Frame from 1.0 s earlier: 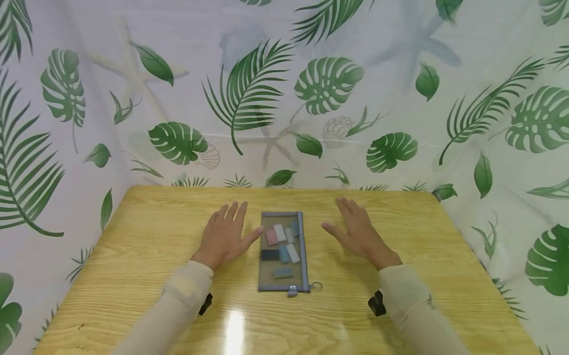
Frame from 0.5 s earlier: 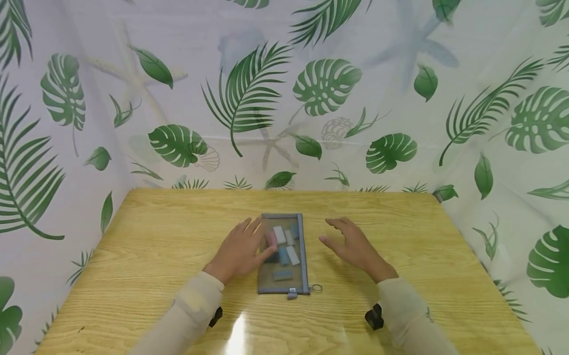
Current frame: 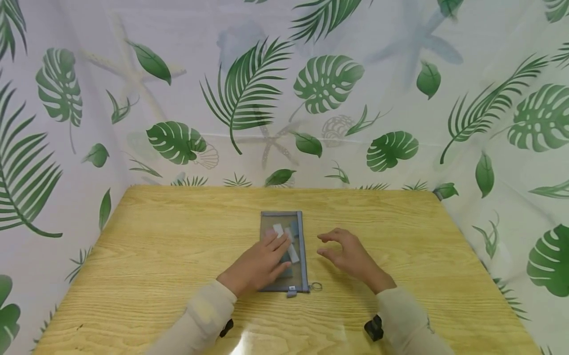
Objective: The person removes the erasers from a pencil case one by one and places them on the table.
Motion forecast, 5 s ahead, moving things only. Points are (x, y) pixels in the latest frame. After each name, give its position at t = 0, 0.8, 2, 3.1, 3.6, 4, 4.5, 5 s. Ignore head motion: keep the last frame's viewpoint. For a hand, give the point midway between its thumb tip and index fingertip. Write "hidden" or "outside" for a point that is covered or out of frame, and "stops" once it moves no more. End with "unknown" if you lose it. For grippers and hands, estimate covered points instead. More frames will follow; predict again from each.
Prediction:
left hand: (299, 246) (304, 260) (306, 261) unknown
right hand: (323, 240) (318, 265) (321, 280) (320, 273) (319, 271) (318, 269) stops

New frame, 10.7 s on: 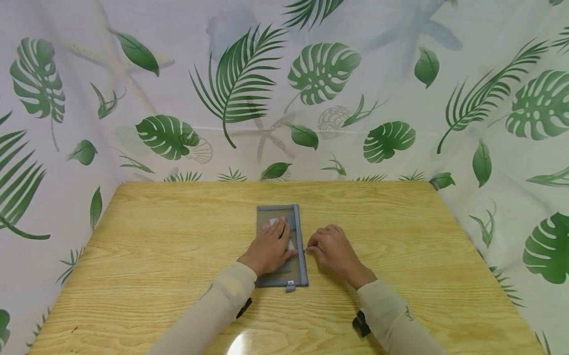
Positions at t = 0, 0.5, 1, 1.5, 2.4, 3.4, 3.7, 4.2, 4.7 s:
right hand: (315, 242) (315, 239) (315, 238) (315, 235) (314, 231) (314, 224) (314, 222) stops

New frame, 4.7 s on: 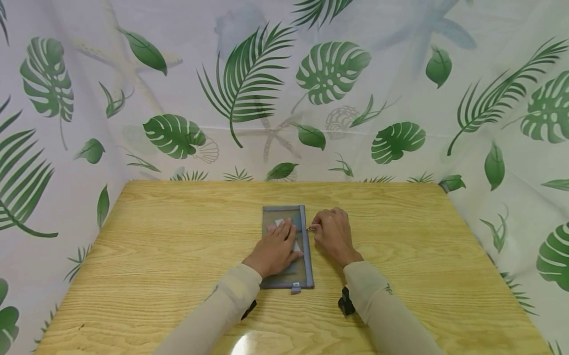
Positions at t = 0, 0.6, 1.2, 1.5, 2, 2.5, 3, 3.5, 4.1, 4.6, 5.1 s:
left hand: (306, 234) (306, 233) (304, 220) stops
right hand: (320, 220) (319, 222) (320, 225) (320, 226) (320, 224) (320, 221) (319, 217) (319, 212) (319, 209) (319, 206) (318, 203)

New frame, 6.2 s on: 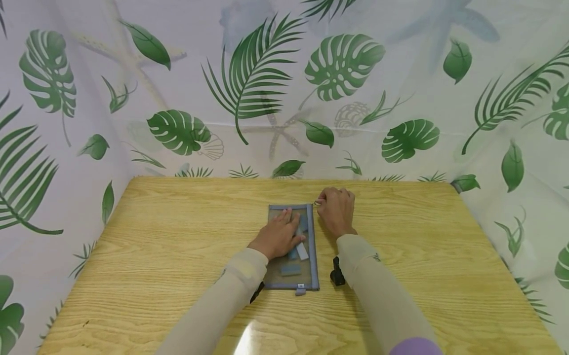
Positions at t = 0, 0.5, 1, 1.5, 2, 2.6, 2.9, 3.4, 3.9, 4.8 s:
left hand: (310, 221) (309, 221) (310, 220) (299, 225) (292, 238) (290, 247) (290, 247) unknown
right hand: (325, 197) (324, 199) (327, 196) (338, 192) (339, 212) (331, 232) (327, 238) (323, 244) (321, 246) (316, 248)

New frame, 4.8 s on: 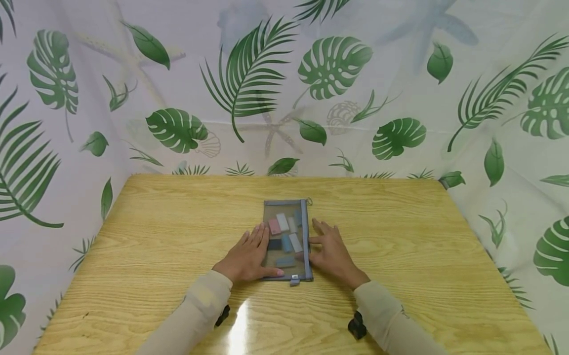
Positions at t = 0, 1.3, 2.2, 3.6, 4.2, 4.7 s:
white rectangular eraser: (296, 243) (296, 242) (299, 238) (336, 218) (356, 213) (367, 213)
right hand: (310, 242) (310, 242) (314, 237) (346, 218) (363, 214) (372, 213)

